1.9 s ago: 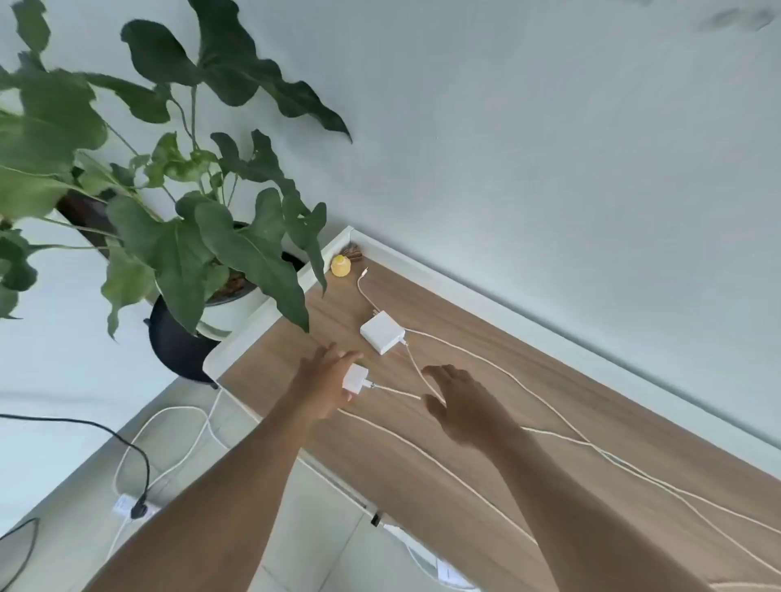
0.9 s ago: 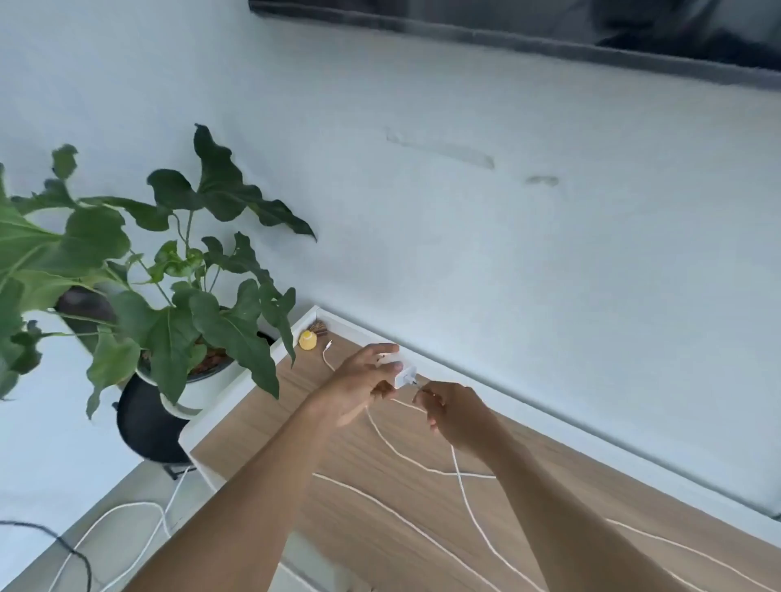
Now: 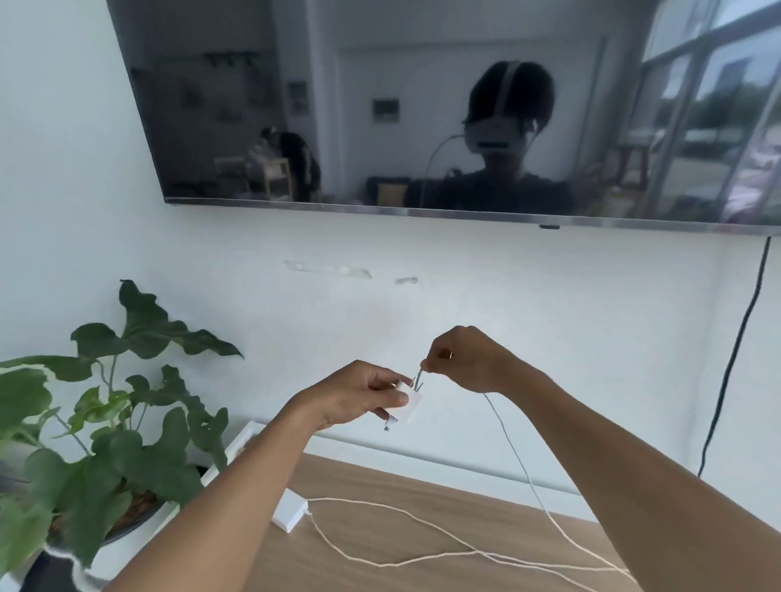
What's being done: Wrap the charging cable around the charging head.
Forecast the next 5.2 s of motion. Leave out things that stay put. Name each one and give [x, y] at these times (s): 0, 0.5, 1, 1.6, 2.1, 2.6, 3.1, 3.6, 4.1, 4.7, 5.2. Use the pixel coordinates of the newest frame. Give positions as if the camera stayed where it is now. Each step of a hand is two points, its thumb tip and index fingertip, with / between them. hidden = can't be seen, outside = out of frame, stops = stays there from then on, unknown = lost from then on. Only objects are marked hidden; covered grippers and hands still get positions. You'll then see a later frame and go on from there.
small white charger with attached cable: [403, 403] [387, 382] [405, 385] [390, 430] [381, 401] [390, 367] [402, 410] [374, 385] [378, 386] [394, 380] [397, 338]
left hand: [408, 397]/[415, 390] [386, 371]/[390, 375] [397, 376]/[410, 381] [397, 427]/[400, 414] [388, 392]/[384, 395] [380, 360]/[389, 368] [396, 396]/[404, 391] [369, 373]/[369, 373] [376, 364]/[390, 369] [380, 380]/[390, 363] [381, 339]/[388, 331]
right hand: [424, 360]/[433, 373] [411, 382]/[398, 391] [410, 413]/[410, 433] [408, 378]/[419, 390] [397, 390]/[389, 408] [409, 419]/[397, 425] [430, 384]/[428, 394] [393, 367]/[385, 375] [393, 376]/[375, 375] [400, 352]/[393, 357] [401, 356]/[390, 378]

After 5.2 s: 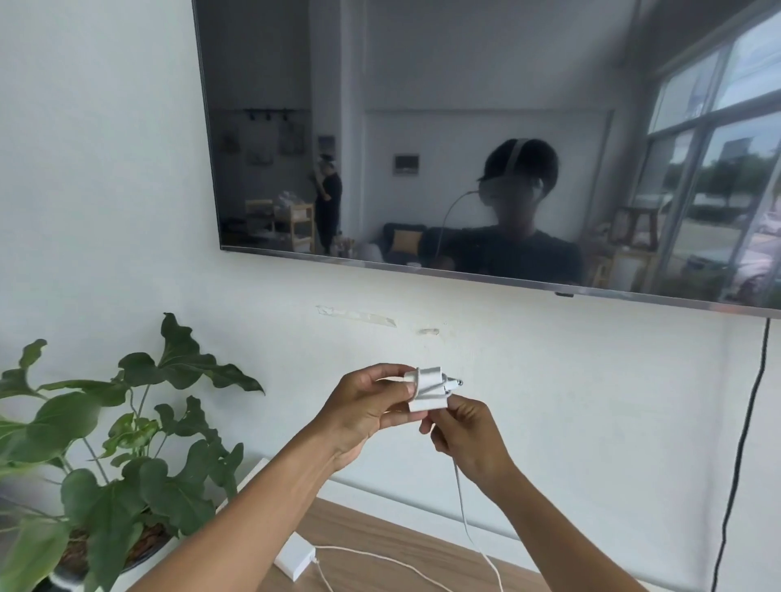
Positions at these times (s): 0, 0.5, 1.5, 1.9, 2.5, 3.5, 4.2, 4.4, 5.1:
small white charger with attached cable: [428, 388] [442, 386] [475, 395] [456, 387] [451, 411] [431, 431] [420, 434] [421, 408] [406, 424]
left hand: [414, 388]/[419, 381] [432, 385]/[430, 370] [463, 391]/[471, 383] [445, 381]/[444, 380] [448, 406]/[440, 403] [421, 415]/[428, 415] [407, 421]/[416, 416] [405, 402]/[411, 399] [400, 421]/[392, 418]
right hand: [429, 406]/[420, 425] [450, 412]/[441, 424] [492, 405]/[477, 412] [451, 422]/[455, 446] [447, 430]/[447, 437] [444, 377]/[438, 395] [416, 399]/[419, 412] [422, 425]/[419, 436] [404, 446]/[406, 460]

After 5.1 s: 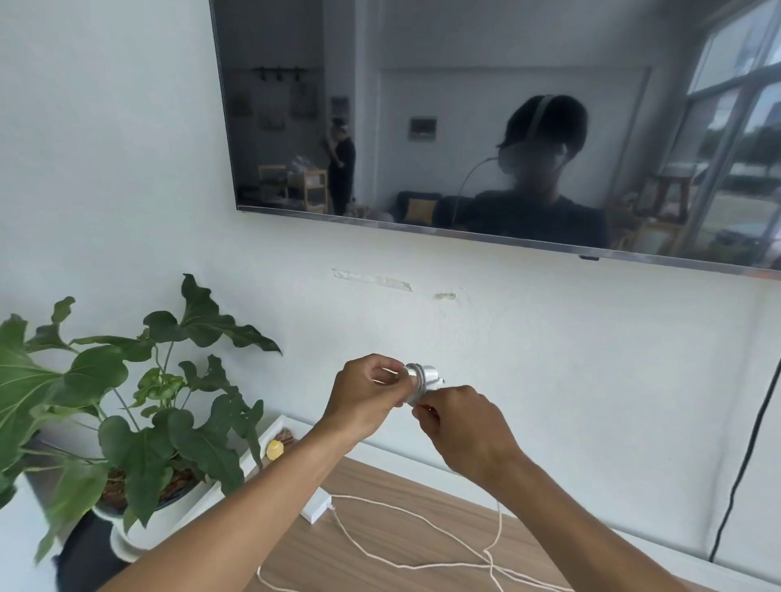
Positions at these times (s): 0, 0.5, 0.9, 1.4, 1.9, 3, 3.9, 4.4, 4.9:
small white charger with attached cable: [422, 381] [437, 404] [437, 390] [411, 355] [422, 400] [405, 386] [408, 377] [429, 436] [411, 382]
left hand: [417, 378]/[408, 375] [431, 401]/[430, 390] [422, 384]/[429, 376] [396, 347]/[405, 355] [410, 390]/[411, 390] [393, 377]/[393, 380] [392, 369]/[398, 383] [417, 422]/[422, 421] [393, 375]/[408, 387]
right hand: [420, 401]/[421, 415] [454, 361]/[442, 375] [437, 364]/[432, 374] [430, 385]/[418, 398] [426, 367]/[430, 374] [422, 372]/[425, 382] [417, 422]/[406, 433] [445, 378]/[442, 387] [422, 432]/[411, 446]

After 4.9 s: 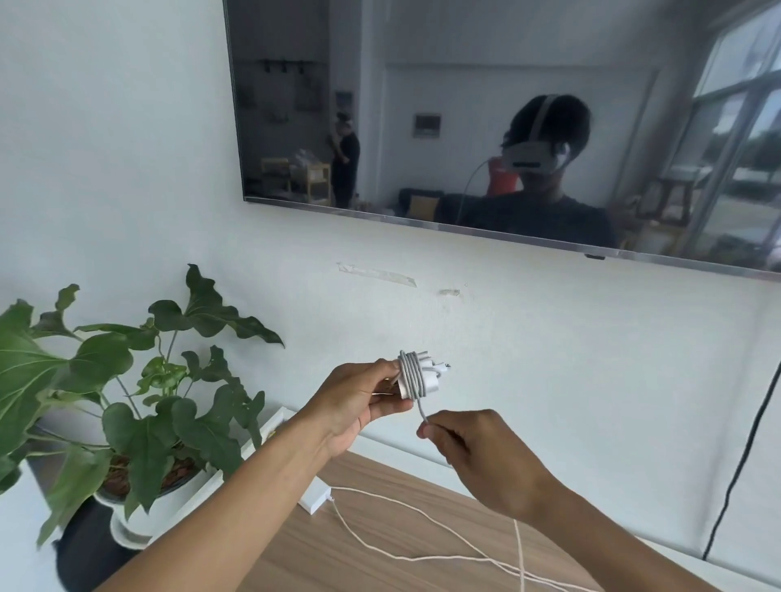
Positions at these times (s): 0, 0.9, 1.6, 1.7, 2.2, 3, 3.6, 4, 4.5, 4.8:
small white charger with attached cable: [417, 375] [421, 389] [443, 400] [444, 397] [456, 437] [451, 420] [442, 406] [444, 406] [444, 395] [442, 397]
left hand: [399, 368]/[414, 380] [402, 381]/[419, 392] [423, 387]/[442, 400] [423, 388]/[443, 398] [443, 428]/[443, 423] [446, 422]/[443, 383] [434, 414]/[438, 381] [435, 414]/[439, 382] [436, 403]/[440, 372] [435, 405]/[442, 373]
right hand: [428, 424]/[416, 438] [439, 427]/[429, 445] [457, 421]/[457, 454] [456, 421]/[449, 446] [476, 402]/[471, 413] [461, 414]/[464, 449] [467, 436]/[465, 428] [476, 417]/[459, 398] [474, 400]/[464, 392] [472, 410]/[462, 399]

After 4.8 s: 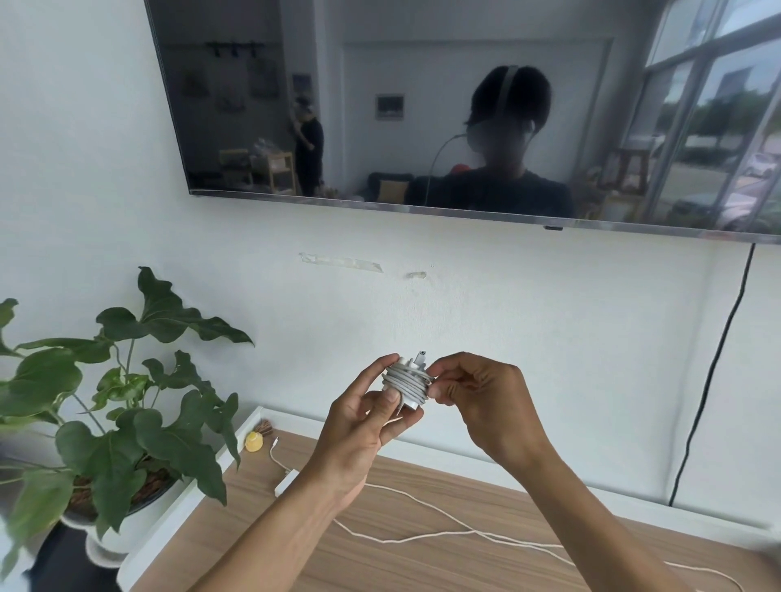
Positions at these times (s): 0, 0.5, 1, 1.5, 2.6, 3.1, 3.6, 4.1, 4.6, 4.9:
small white charger with attached cable: [408, 382] [405, 385] [402, 392] [399, 394] [400, 400] [396, 398] [403, 393] [393, 402] [391, 413] [395, 419]
left hand: [400, 391]/[406, 358] [401, 396]/[403, 362] [397, 402]/[398, 367] [400, 401]/[394, 367] [395, 410]/[396, 375] [392, 408]/[391, 374] [397, 404]/[400, 374] [382, 410]/[392, 388] [380, 417]/[387, 391] [382, 424]/[392, 397]
right hand: [439, 392]/[427, 382] [442, 398]/[428, 388] [420, 404]/[428, 400] [424, 402]/[424, 400] [436, 412]/[424, 405] [422, 401]/[417, 398] [446, 401]/[424, 387] [433, 414]/[415, 397] [419, 404]/[397, 388] [420, 411]/[396, 401]

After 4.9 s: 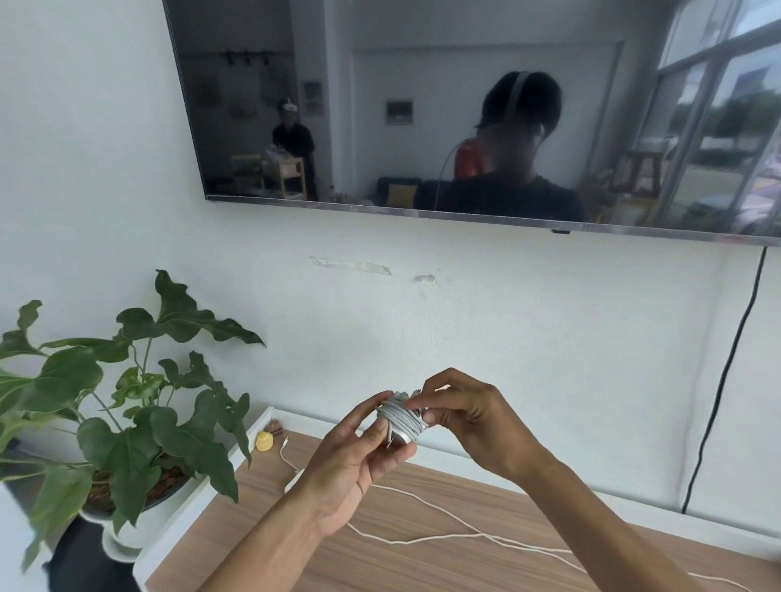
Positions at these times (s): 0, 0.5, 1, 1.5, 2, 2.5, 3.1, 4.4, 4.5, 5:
small white charger with attached cable: [403, 419] [400, 422] [394, 420] [384, 395] [384, 405] [381, 409] [381, 407] [379, 413] [381, 414] [385, 410]
left hand: [390, 423]/[401, 397] [386, 429]/[396, 403] [385, 421]/[393, 398] [377, 402]/[382, 377] [385, 406]/[380, 384] [386, 407]/[384, 385] [383, 411]/[380, 390] [375, 427]/[386, 389] [378, 427]/[389, 388] [385, 420]/[388, 383]
right hand: [428, 411]/[404, 400] [456, 413]/[425, 417] [438, 415]/[406, 416] [407, 399]/[404, 390] [402, 414]/[404, 409] [410, 410]/[403, 407] [405, 400]/[399, 401] [429, 399]/[417, 404] [428, 399]/[416, 405] [416, 407]/[412, 401]

